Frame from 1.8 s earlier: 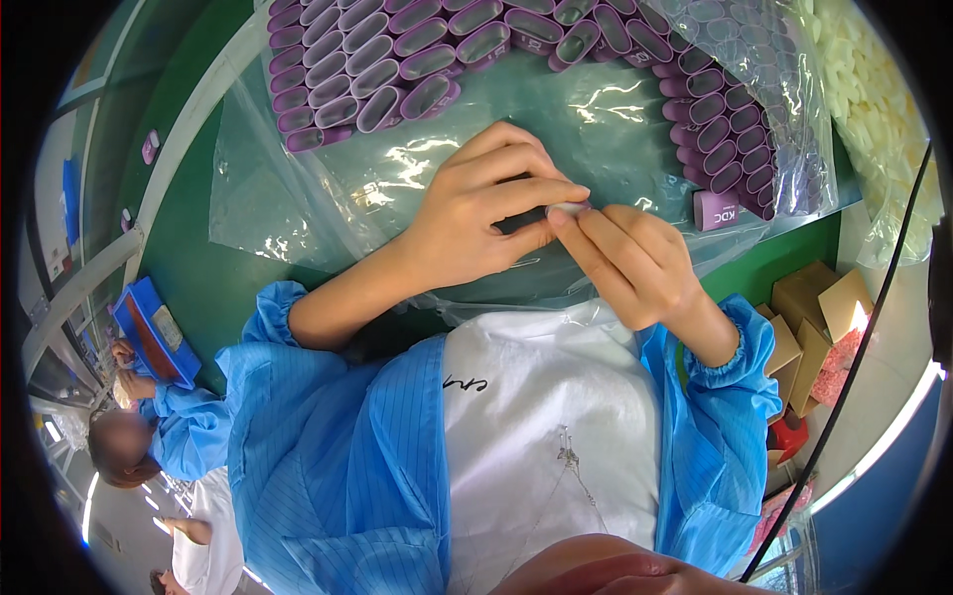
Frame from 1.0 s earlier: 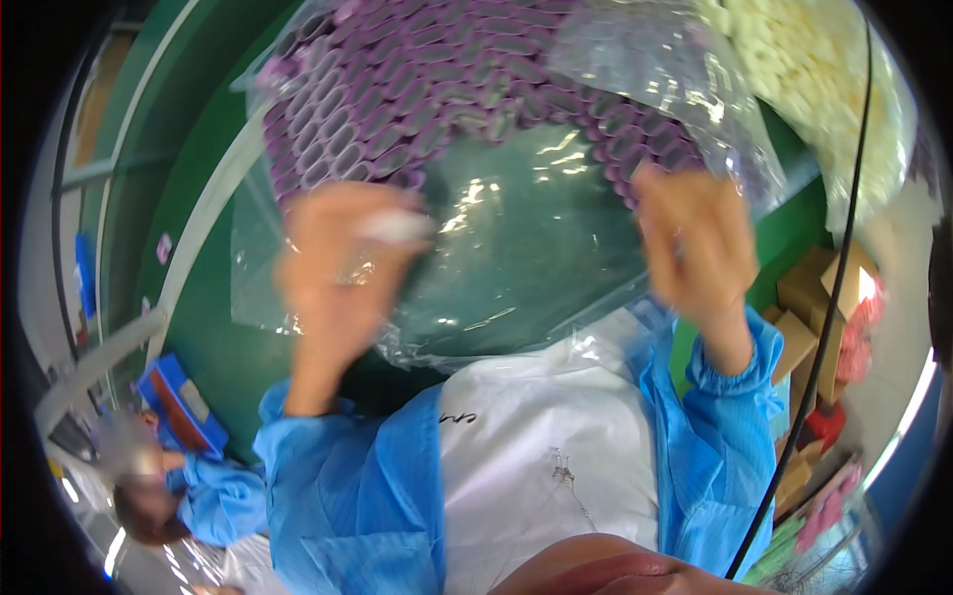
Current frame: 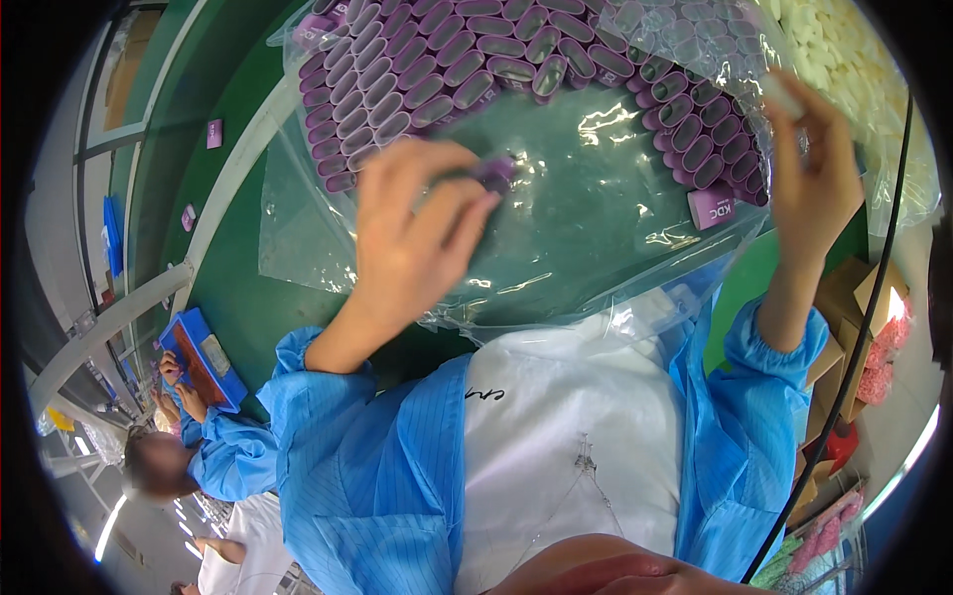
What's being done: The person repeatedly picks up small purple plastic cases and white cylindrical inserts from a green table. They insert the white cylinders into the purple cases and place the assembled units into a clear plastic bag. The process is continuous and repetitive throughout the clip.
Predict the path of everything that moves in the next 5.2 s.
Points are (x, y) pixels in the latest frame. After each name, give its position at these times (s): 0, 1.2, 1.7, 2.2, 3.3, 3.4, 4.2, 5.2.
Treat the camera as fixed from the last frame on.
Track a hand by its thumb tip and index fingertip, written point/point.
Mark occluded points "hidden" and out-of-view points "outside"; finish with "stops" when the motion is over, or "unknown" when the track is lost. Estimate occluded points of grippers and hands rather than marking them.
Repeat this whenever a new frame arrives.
purple plastic case: (493, 174) (566, 215) (577, 218) (585, 217) (223, 123) stops
purple plastic case: (404, 149) (404, 149) (404, 149) (404, 149) (404, 149) (404, 153) (552, 197) (565, 198)
white cylindrical insert: (783, 97) (566, 221) (574, 229) (581, 227) hidden hidden hidden hidden
left hand: (488, 195)/(481, 182) (567, 236)/(572, 202) (575, 241)/(571, 212) (569, 247)/(564, 230) (374, 141)/(356, 117) (416, 172)/(394, 154) (554, 224)/(558, 177) (552, 235)/(566, 214)
right hand: (768, 106)/(783, 80) (595, 253)/(589, 220) (607, 257)/(601, 222) (594, 260)/(587, 235) (817, 73)/(824, 67) (821, 66)/(829, 60) (578, 237)/(578, 215) (599, 260)/(591, 216)

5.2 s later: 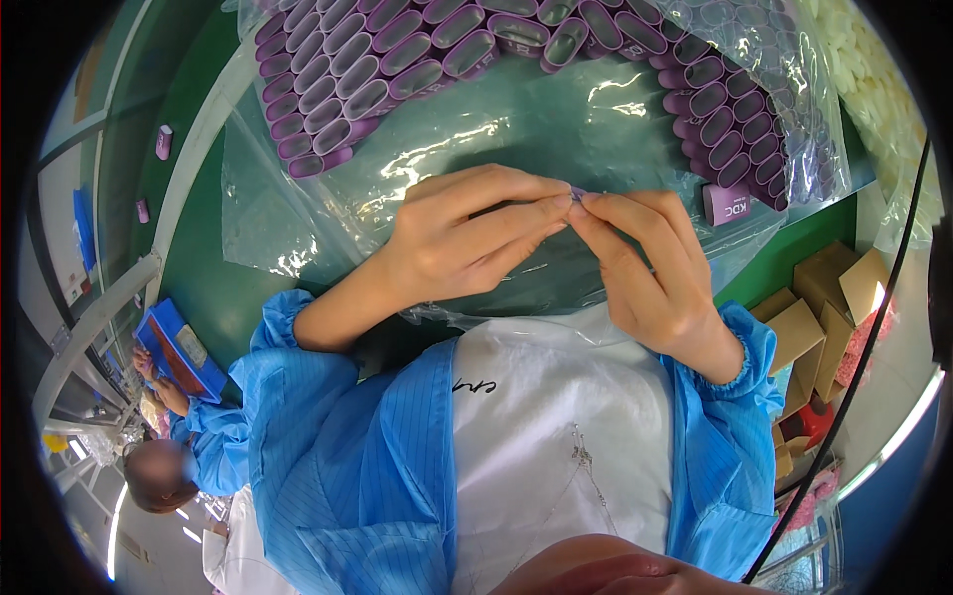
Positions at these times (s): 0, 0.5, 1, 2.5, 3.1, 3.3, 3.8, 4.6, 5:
purple plastic case: (575, 195) (579, 204) (581, 211) (171, 118) (147, 170) stops
purple plastic case: hidden hidden hidden (365, 120) (371, 118) (373, 129) (546, 176) (567, 186) (565, 185)
white cylindrical insert: (573, 205) (575, 222) (578, 226) hidden hidden hidden hidden hidden hidden
white cylindrical insert: hidden hidden hidden hidden hidden hidden (642, 209) (556, 199) (554, 200)
left hand: (549, 223)/(568, 204) (545, 230)/(559, 218) (540, 241)/(561, 219) (164, 115)/(160, 95) (356, 158)/(349, 142) (361, 163)/(355, 127) (540, 211)/(558, 160) (548, 204)/(564, 173) (544, 209)/(563, 179)
right hand: (600, 252)/(596, 208) (602, 249)/(606, 216) (606, 255)/(607, 231) (856, 128)/(861, 117) (832, 71)/(841, 58) (837, 79)/(846, 67) (644, 205)/(662, 172) (587, 219)/(577, 194) (586, 227)/(579, 201)

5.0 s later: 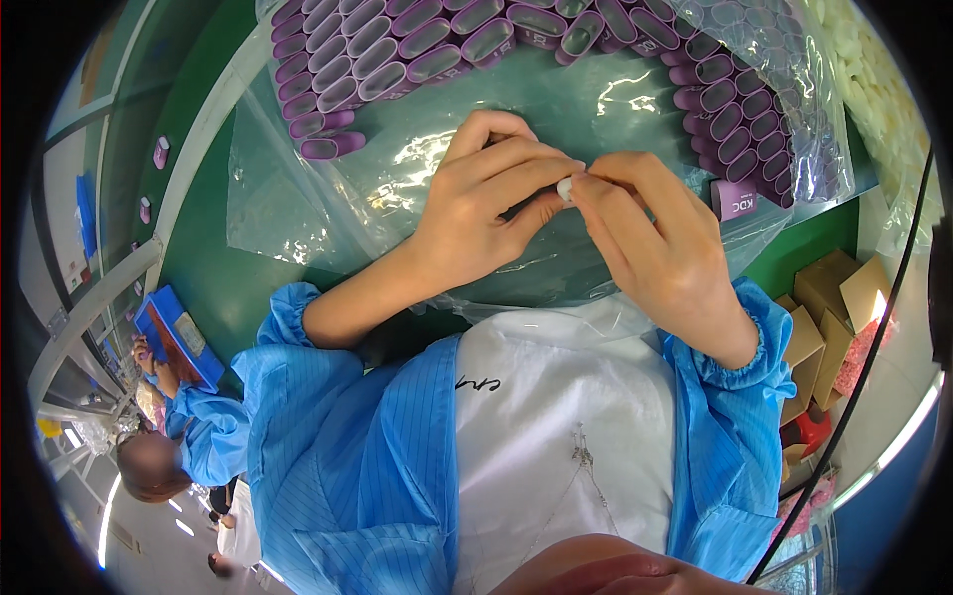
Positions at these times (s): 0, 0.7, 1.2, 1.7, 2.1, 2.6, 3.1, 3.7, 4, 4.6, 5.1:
purple plastic case: (573, 180) (587, 184) (584, 188) (586, 189) (369, 103) (196, 73) (146, 176) stops
purple plastic case: (331, 146) (331, 146) (331, 146) (331, 146) (331, 146) (331, 146) (398, 161) (555, 211) (552, 211) (567, 216) (560, 219)
white cylindrical insert: (566, 189) (577, 199) (580, 198) (574, 200) (357, 103) hidden hidden hidden hidden hidden hidden
white cylindrical insert: hidden hidden hidden hidden hidden hidden (840, 101) (562, 213) (554, 211) (565, 218) (562, 219)
left hand: (554, 201)/(574, 170) (564, 204)/(579, 174) (569, 206)/(583, 176) (564, 204)/(580, 179) (346, 112)/(337, 65) (201, 63)/(195, 41) (381, 180)/(380, 145) (560, 217)/(567, 165) (559, 218)/(565, 181) (571, 224)/(573, 188) (570, 230)/(567, 188)
right hand: (597, 218)/(591, 191) (610, 232)/(608, 193) (619, 229)/(615, 199) (601, 222)/(594, 197) (797, 130)/(809, 114) (842, 56)/(853, 54) (828, 108)/(841, 86) (589, 241)/(589, 213) (585, 247)/(581, 212) (608, 249)/(600, 211) (603, 244)/(597, 212)

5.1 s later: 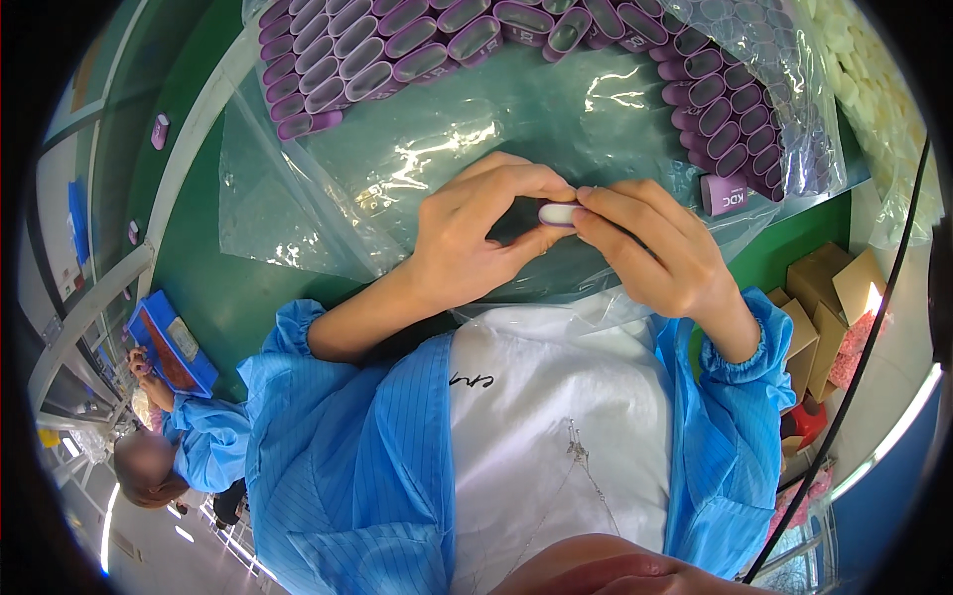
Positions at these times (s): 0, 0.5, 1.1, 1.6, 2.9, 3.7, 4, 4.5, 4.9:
purple plastic case: (558, 214) (179, 95) (141, 197) stops
purple plastic case: hidden hidden (308, 126) (545, 179) (574, 174) (596, 174) (498, 98) (194, 78) (167, 112)
white cylindrical insert: hidden hidden hidden (698, 164) (558, 182) (578, 183) (417, 117) hidden hidden
left hand: (566, 225)/(563, 184) (170, 99)/(171, 83) (342, 150)/(321, 116) (481, 187)/(472, 166) (559, 188)/(565, 156) (573, 196)/(572, 176) (397, 120)/(356, 87) (186, 76)/(171, 52) (346, 161)/(332, 126)
right hand: (599, 239)/(594, 208) (850, 91)/(853, 80) (831, 55)/(837, 62) (694, 183)/(708, 163) (589, 215)/(585, 184) (598, 213)/(598, 181) (756, 164)/(774, 141) (834, 88)/(844, 83) (848, 111)/(865, 98)

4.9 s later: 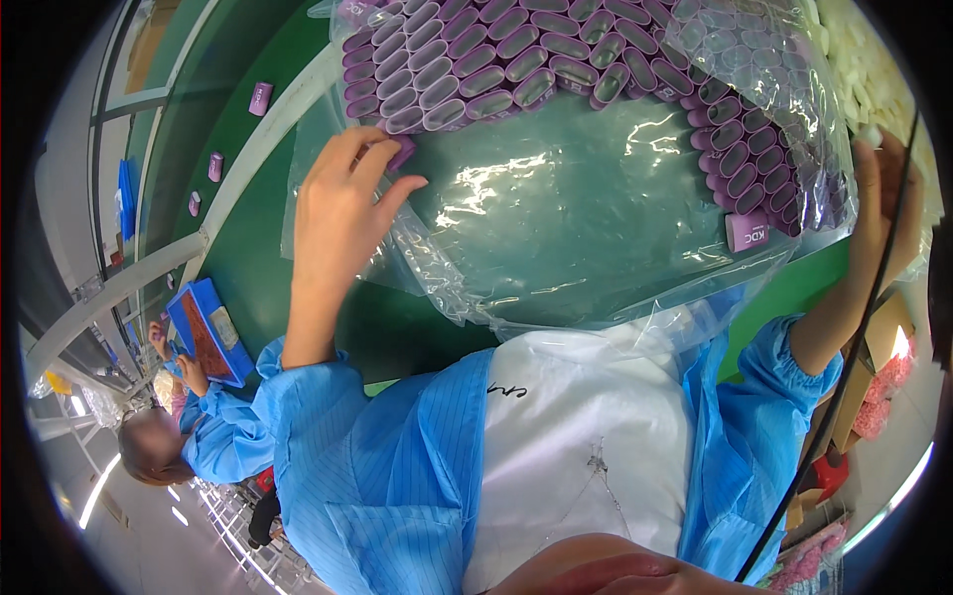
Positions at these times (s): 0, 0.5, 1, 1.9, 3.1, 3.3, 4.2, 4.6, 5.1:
purple plastic case: (399, 152) (416, 194) (598, 200) (602, 207) (619, 208) (629, 207) (244, 98) (252, 101) (252, 101)
white cylindrical insert: (870, 137) (717, 188) (652, 207) (600, 212) (612, 215) (618, 212) hidden hidden hidden
left hand: (406, 184)/(396, 151) (384, 208)/(418, 170) (602, 227)/(605, 183) (603, 226)/(606, 194) (612, 233)/(618, 198) (615, 230)/(619, 198) (246, 110)/(251, 79) (421, 121)/(410, 88) (398, 164)/(379, 120)
right hand: (857, 140)/(872, 124) (700, 204)/(723, 171) (652, 225)/(658, 193) (630, 245)/(631, 210) (648, 250)/(640, 221) (648, 249)/(636, 218) (858, 93)/(860, 84) (863, 98)/(870, 85) (655, 255)/(658, 243)

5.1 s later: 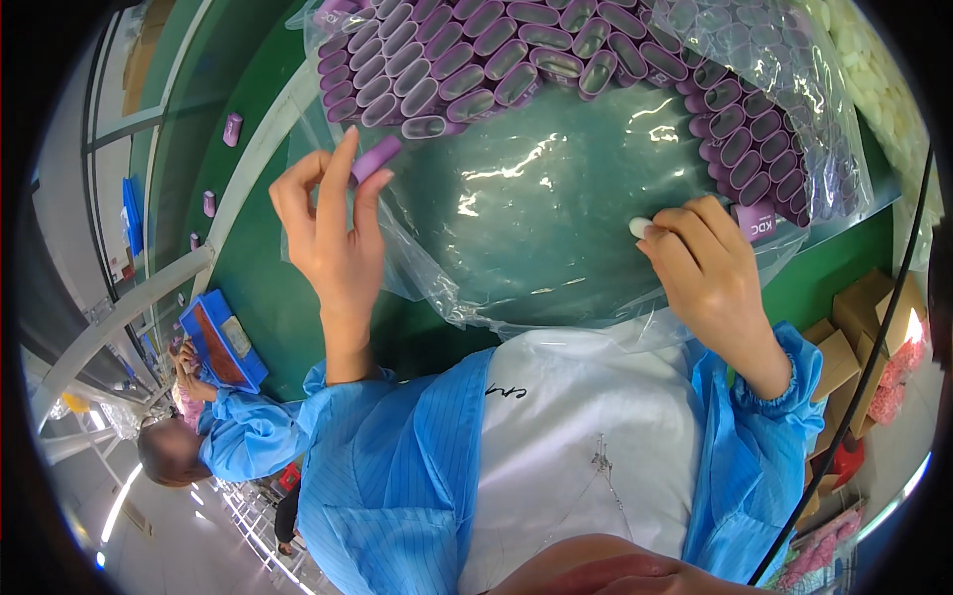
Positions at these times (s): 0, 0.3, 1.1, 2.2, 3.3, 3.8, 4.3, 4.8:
purple plastic case: (375, 158) (582, 223) (575, 218) (583, 219) (245, 124) stops
purple plastic case: (429, 128) (429, 128) (429, 128) (429, 128) (427, 127) (555, 189) (626, 225) (633, 226)
white cylindrical insert: (642, 228) (641, 227) (582, 219) (561, 230) hidden hidden hidden hidden
white cylindrical insert: hidden hidden hidden hidden (825, 80) (611, 207) (633, 238) (631, 243)
left hand: (387, 173)/(361, 134) (581, 247)/(570, 197) (570, 225)/(589, 199) (542, 220)/(555, 191) (427, 152)/(417, 136) (549, 216)/(541, 148) (613, 246)/(630, 216) (613, 253)/(618, 227)
right hand: (656, 250)/(658, 238) (661, 263)/(653, 239) (605, 250)/(601, 221) (657, 243)/(660, 222) (821, 89)/(838, 73) (613, 230)/(616, 190) (644, 254)/(649, 236) (657, 277)/(658, 236)

